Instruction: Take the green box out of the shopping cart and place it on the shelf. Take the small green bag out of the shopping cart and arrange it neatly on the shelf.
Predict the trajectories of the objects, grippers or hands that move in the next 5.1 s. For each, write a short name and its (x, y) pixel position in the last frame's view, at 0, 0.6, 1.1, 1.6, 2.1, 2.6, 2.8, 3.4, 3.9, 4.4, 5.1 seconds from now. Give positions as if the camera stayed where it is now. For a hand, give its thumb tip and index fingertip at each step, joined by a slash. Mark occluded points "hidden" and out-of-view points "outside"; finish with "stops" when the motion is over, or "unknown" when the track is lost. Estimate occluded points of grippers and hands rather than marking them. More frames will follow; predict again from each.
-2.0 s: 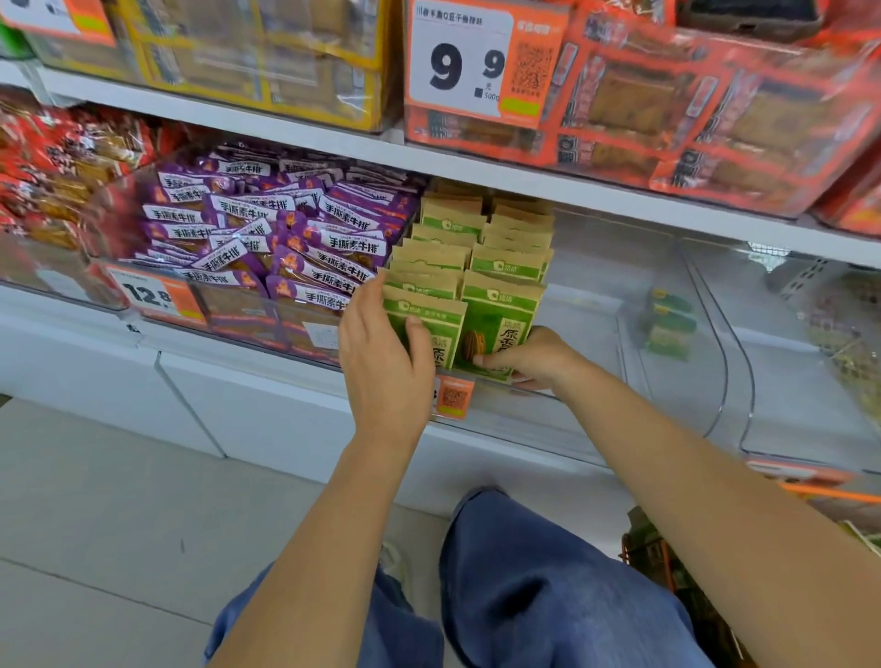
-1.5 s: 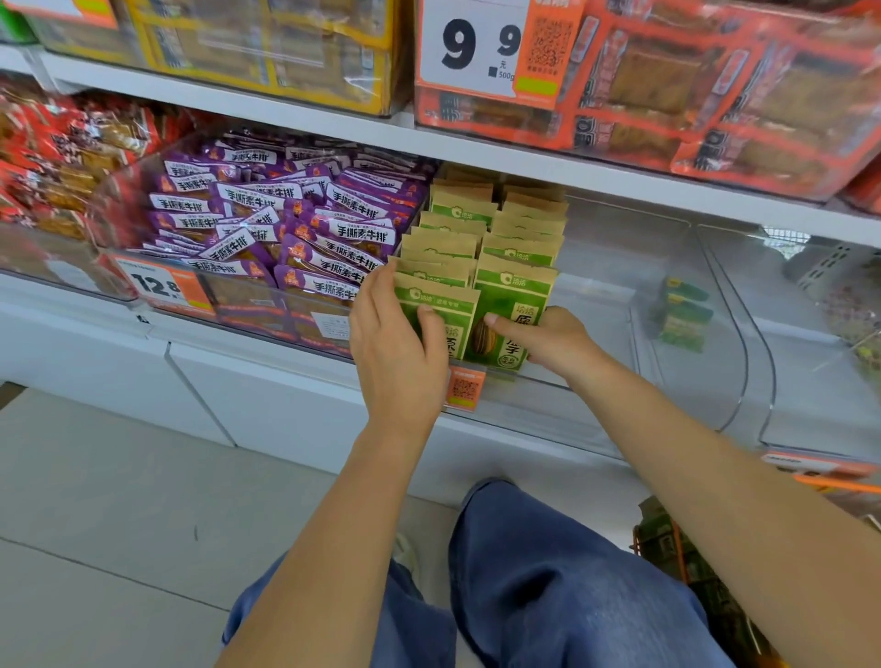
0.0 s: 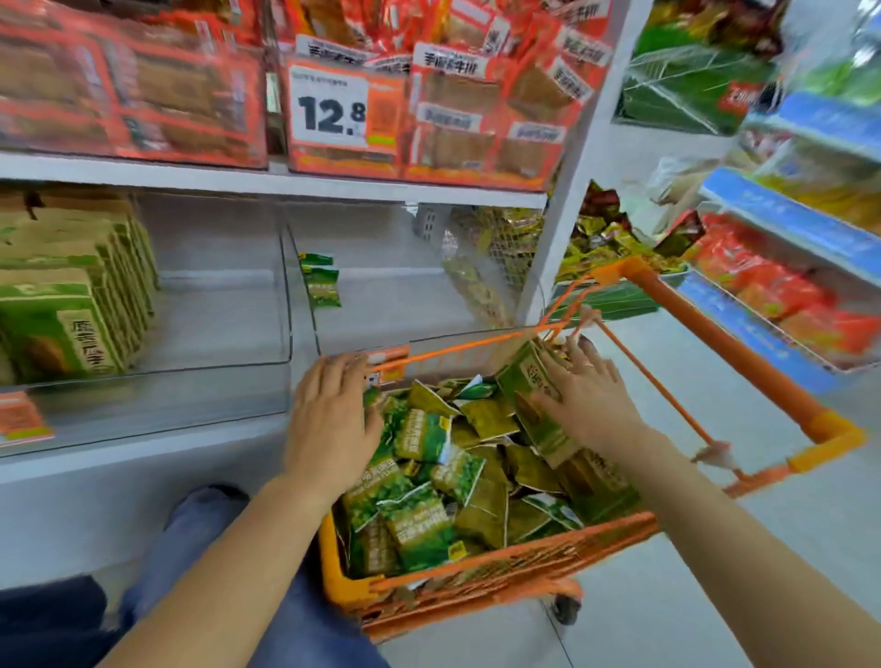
green sunflower seed pack: (541, 399) (423, 350) (98, 255) (72, 338) (50, 353) stops
small green pea bag: hidden hidden hidden hidden hidden (423, 435) (432, 418) (396, 320) (365, 285) (323, 290) (323, 281)
left hand: (374, 408)/(360, 360) (344, 329)/(356, 326) outside outside (105, 342)/(83, 272) (345, 408)/(358, 387) (364, 392)/(370, 367) (357, 311)/(353, 306) (333, 313)/(301, 318) (325, 322)/(307, 319) (326, 323)/(307, 320)
right hand: (531, 387)/(544, 344) (440, 329)/(451, 328) (122, 278)/(126, 245) (77, 348)/(108, 319) (236, 310)/(256, 283) (403, 445)/(441, 415) (412, 435)/(430, 389) (390, 332)/(389, 319) (359, 292)/(370, 282) (324, 300)/(337, 289) (319, 288)/(332, 292)

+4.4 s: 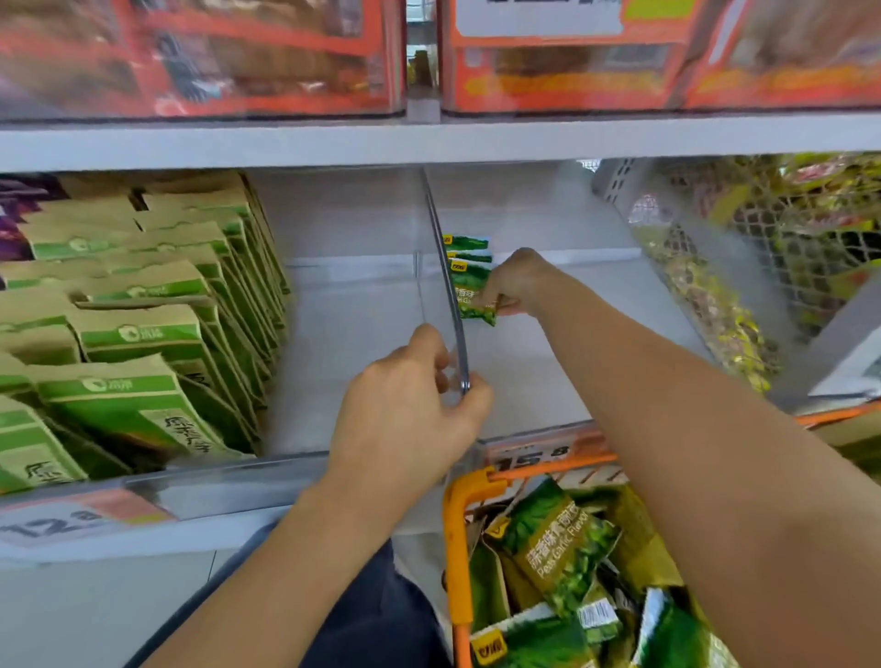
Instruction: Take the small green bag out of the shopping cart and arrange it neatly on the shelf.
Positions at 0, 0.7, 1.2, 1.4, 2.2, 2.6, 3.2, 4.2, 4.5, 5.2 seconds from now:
small green pea bag: (553, 543) (553, 543) (553, 543) (553, 543) (611, 525) (638, 466) (576, 305) (479, 282) stops
small green pea bag: (534, 645) (534, 645) (534, 645) (534, 645) (534, 645) (534, 645) (534, 645) (534, 645) (534, 645) outside
left hand: (481, 373)/(453, 367) (482, 373)/(453, 367) (494, 368)/(450, 360) (509, 418)/(488, 351) (649, 548)/(639, 500) (631, 430)/(632, 418) (468, 312)/(433, 276) (463, 314)/(446, 286) (470, 313)/(444, 286) outside/(528, 607)
right hand: (472, 303)/(491, 288) (466, 285)/(482, 287) (531, 273)/(550, 284) (629, 424)/(628, 418) (618, 541)/(642, 573) (684, 489)/(635, 447) (579, 298)/(588, 297) (458, 313)/(469, 283) (468, 289)/(502, 264) (597, 478)/(592, 484)

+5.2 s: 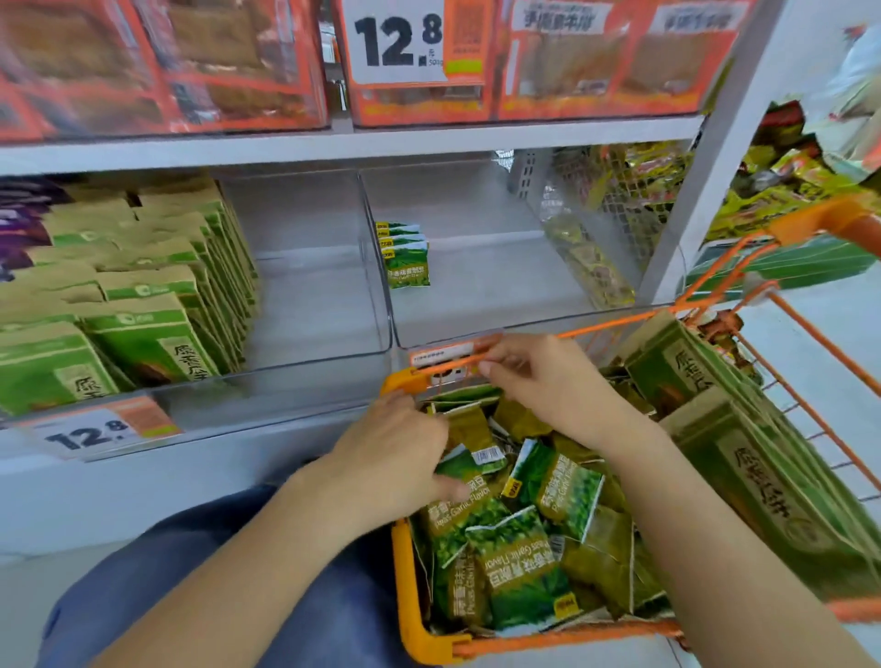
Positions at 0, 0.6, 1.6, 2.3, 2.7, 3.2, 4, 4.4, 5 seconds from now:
small green pea bag: (458, 503) (469, 360) (417, 271) (405, 258) stops
small green pea bag: (555, 489) (555, 489) (555, 489) (555, 489) (576, 482) (507, 386) (422, 282) stops
left hand: (478, 486)/(442, 453) (438, 309)/(440, 313) (375, 308)/(378, 312) (513, 434)/(528, 429) (564, 464)/(543, 448) (500, 350)/(496, 355) (368, 313)/(357, 290) (366, 316)/(361, 301) (364, 313)/(362, 303)
right hand: (481, 363)/(481, 371) (484, 362)/(471, 352) (411, 273)/(435, 248) (509, 396)/(517, 397) (519, 356)/(532, 388) (507, 385)/(496, 377) (412, 286)/(417, 274) (411, 297)/(414, 276) (405, 299)/(422, 262)

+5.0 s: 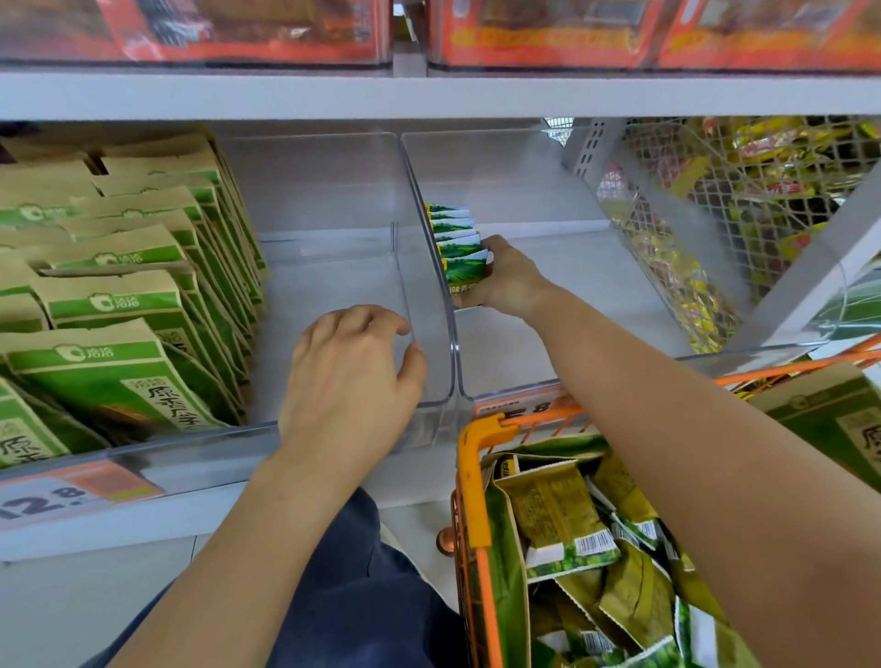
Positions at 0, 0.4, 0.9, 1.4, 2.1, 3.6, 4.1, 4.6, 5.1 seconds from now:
small green pea bag: (557, 519) (557, 519) (592, 541) (610, 432) (631, 389) (477, 314) stops
small green pea bag: (624, 485) (624, 485) (624, 485) (624, 485) (624, 485) (624, 485) (642, 446) (643, 443) (647, 411)
left hand: (410, 338)/(404, 319) (411, 339)/(405, 318) (615, 556)/(615, 494) (625, 441)/(626, 414) (631, 377)/(611, 355) (580, 380)/(584, 344) (753, 526)/(711, 407) (663, 457)/(665, 427) (615, 413)/(635, 391)
right hand: (448, 305)/(469, 257) (454, 309)/(467, 275) (650, 392)/(650, 401) (671, 360)/(621, 377) (649, 421)/(618, 379) (681, 390)/(707, 422) (670, 419)/(672, 449) (680, 412)/(666, 399) (684, 403)/(672, 408)

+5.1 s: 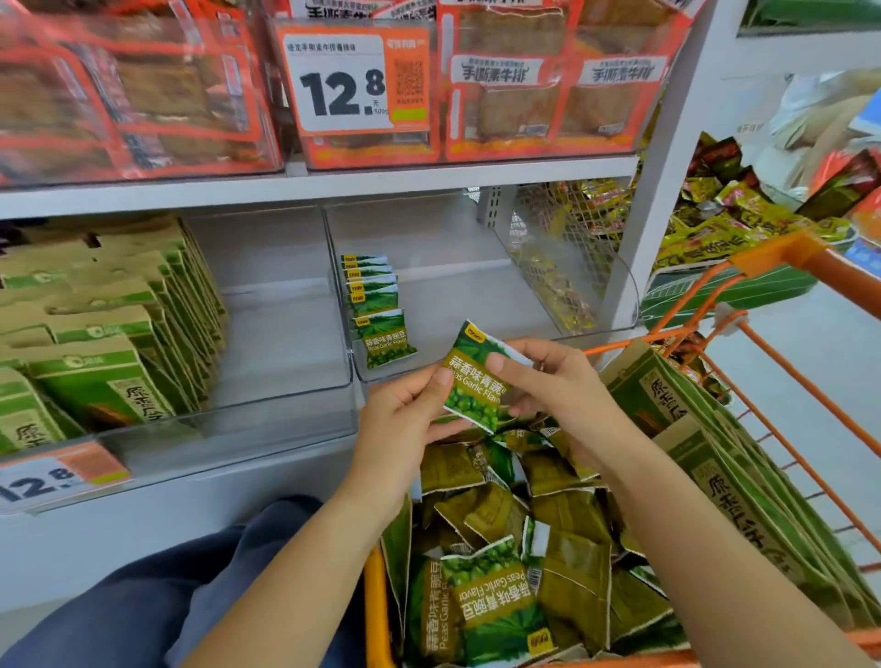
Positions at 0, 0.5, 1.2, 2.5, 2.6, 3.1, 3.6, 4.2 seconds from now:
small green pea bag: (482, 376) (399, 322) (394, 349) (391, 328) (389, 328) (372, 325) stops
small green pea bag: (449, 467) (449, 467) (449, 467) (449, 467) (449, 467) (467, 464) (455, 402) (439, 324)
left hand: (450, 374)/(469, 361) (332, 344)/(319, 320) (335, 344)/(335, 336) (336, 351)/(340, 347) (337, 352)/(341, 345) (439, 469)/(447, 469) (422, 393)/(432, 389) (333, 348)/(351, 364)
right hand: (486, 360)/(481, 364) (409, 323)/(412, 310) (384, 359)/(404, 330) (384, 351)/(408, 332) (390, 346)/(417, 331) (473, 426)/(473, 424) (479, 362)/(455, 386) (436, 329)/(445, 325)

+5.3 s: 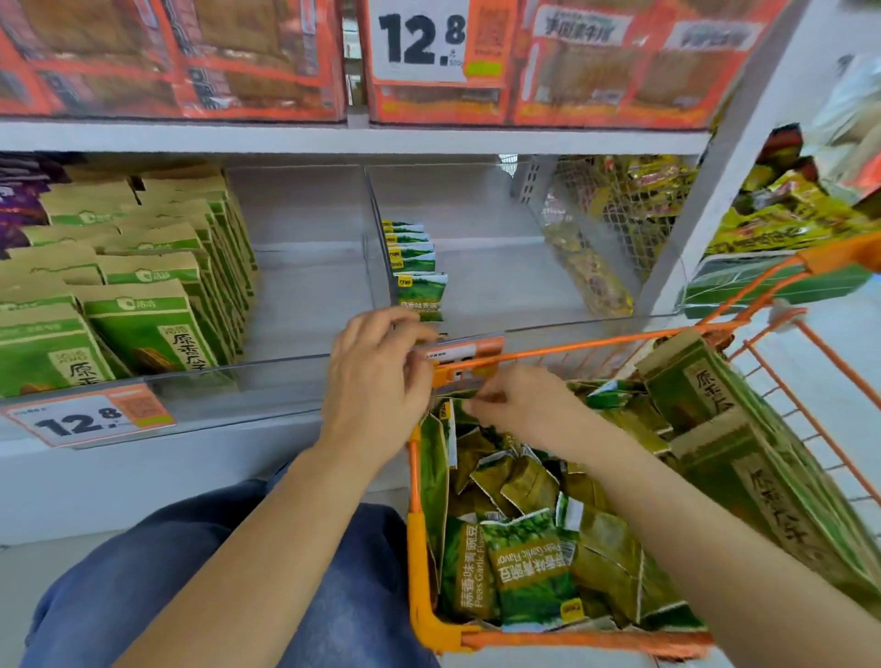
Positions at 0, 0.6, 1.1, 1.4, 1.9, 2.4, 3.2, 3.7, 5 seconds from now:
small green pea bag: hidden hidden hidden hidden (416, 336) (430, 331) (425, 306) (432, 299) (432, 299)
small green pea bag: (512, 441) (489, 397) (483, 343) (464, 297) (496, 329) (468, 326) (468, 331) (427, 323) (433, 324)
left hand: (422, 348)/(432, 338) (448, 355)/(454, 335) (425, 326)/(423, 304) (377, 325)/(372, 320) (378, 324)/(377, 316) (436, 297)/(438, 297) (417, 278)/(417, 279) (424, 250)/(418, 239) (367, 314)/(369, 318)
right hand: (462, 403)/(484, 426) (490, 359)/(487, 363) (490, 355)/(492, 342) (466, 299)/(476, 286) (508, 329)/(485, 327) (475, 333)/(485, 319) (496, 317)/(489, 314) (436, 319)/(452, 309) (435, 325)/(465, 297)

